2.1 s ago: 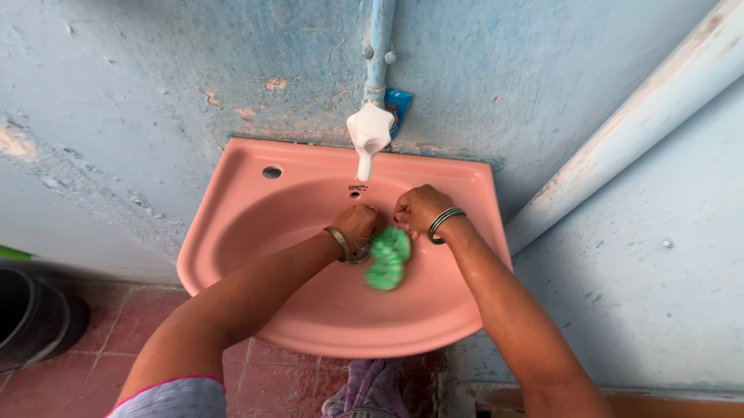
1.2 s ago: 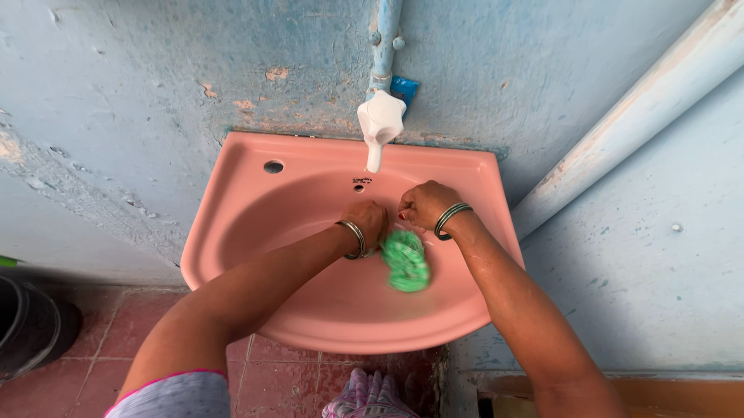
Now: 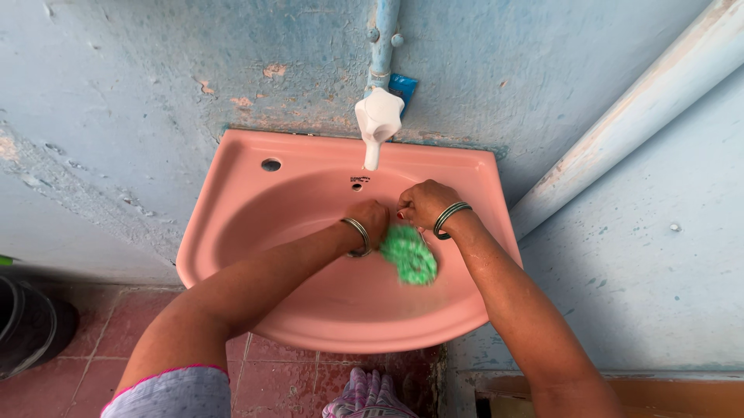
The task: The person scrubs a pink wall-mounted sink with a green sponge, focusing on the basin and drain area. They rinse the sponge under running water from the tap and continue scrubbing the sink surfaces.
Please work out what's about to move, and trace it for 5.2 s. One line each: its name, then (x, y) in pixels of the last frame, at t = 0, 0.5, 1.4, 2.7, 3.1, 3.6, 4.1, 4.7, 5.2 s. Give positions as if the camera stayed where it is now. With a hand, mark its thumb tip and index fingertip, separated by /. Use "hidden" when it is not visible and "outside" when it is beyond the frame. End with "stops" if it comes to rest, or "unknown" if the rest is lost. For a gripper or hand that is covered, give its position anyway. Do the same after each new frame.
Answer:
green scrubbing sponge: (409, 254) (399, 242) (398, 260) (364, 256) (361, 250) (366, 253) (351, 258) (358, 257) (303, 270)
left hand: (373, 238)/(375, 227) (366, 229)/(369, 217) (399, 265)/(399, 236) (366, 241)/(370, 246) (364, 236)/(365, 242) (366, 240)/(366, 241) (359, 248)/(359, 254) (366, 241)/(363, 243) (301, 258)/(317, 261)

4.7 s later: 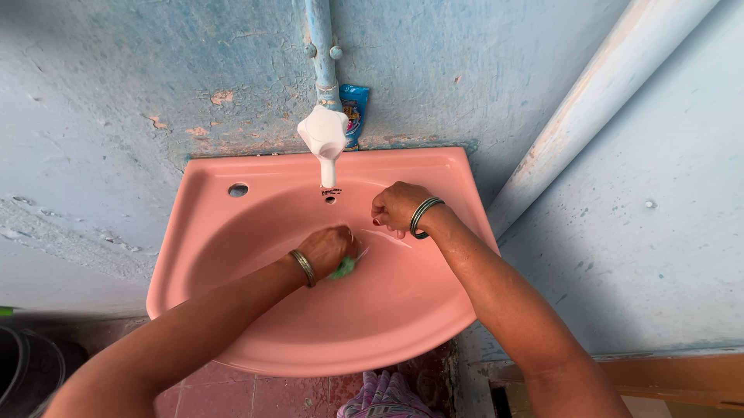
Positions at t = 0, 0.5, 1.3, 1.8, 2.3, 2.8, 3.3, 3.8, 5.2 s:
green scrubbing sponge: (342, 267) (286, 287) (294, 269) (305, 259) (341, 254) (362, 255) (333, 250) (314, 274) (337, 279)
left hand: (348, 250)/(345, 252) (282, 275)/(300, 276) (297, 251)/(305, 258) (301, 249)/(313, 250) (338, 238)/(349, 243) (350, 241)/(358, 234) (323, 235)/(327, 232) (309, 259)/(321, 259) (330, 264)/(331, 258)

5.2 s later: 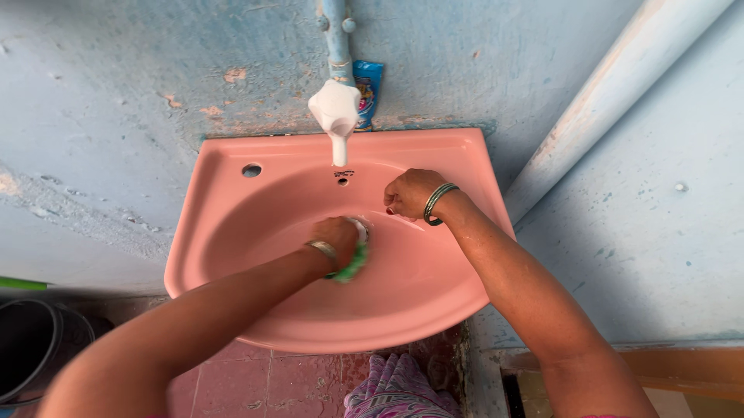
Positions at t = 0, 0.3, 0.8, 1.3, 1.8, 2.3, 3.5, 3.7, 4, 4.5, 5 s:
green scrubbing sponge: (352, 261) (370, 261) (354, 258) (346, 271) (349, 270) (345, 248) (365, 244) (368, 244) (337, 246) (352, 243) (362, 241)
left hand: (346, 246)/(347, 241) (360, 246)/(358, 241) (346, 248)/(346, 238) (346, 271)/(352, 245) (353, 279)/(360, 250) (343, 249)/(339, 244) (339, 246)/(337, 241) (368, 245)/(360, 241) (332, 248)/(330, 243) (346, 244)/(347, 240) (355, 243)/(353, 240)

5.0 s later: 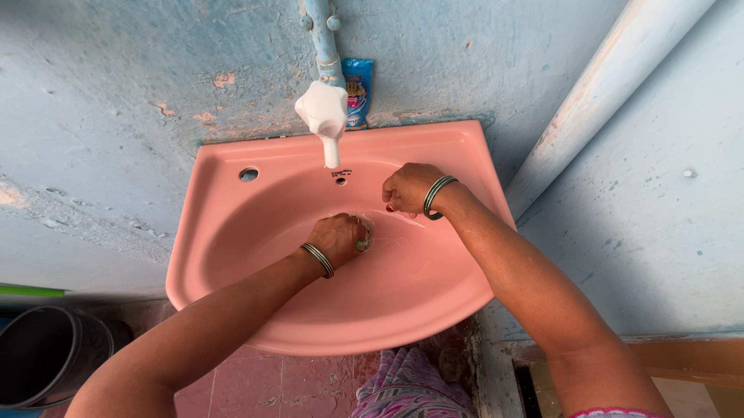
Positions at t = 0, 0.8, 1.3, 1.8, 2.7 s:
green scrubbing sponge: (363, 242) (350, 251) (361, 244) (372, 237) (374, 237)
left hand: (355, 243)/(354, 240) (343, 258)/(350, 249) (340, 247)/(341, 246) (359, 234)/(357, 236) (366, 241)/(369, 235)

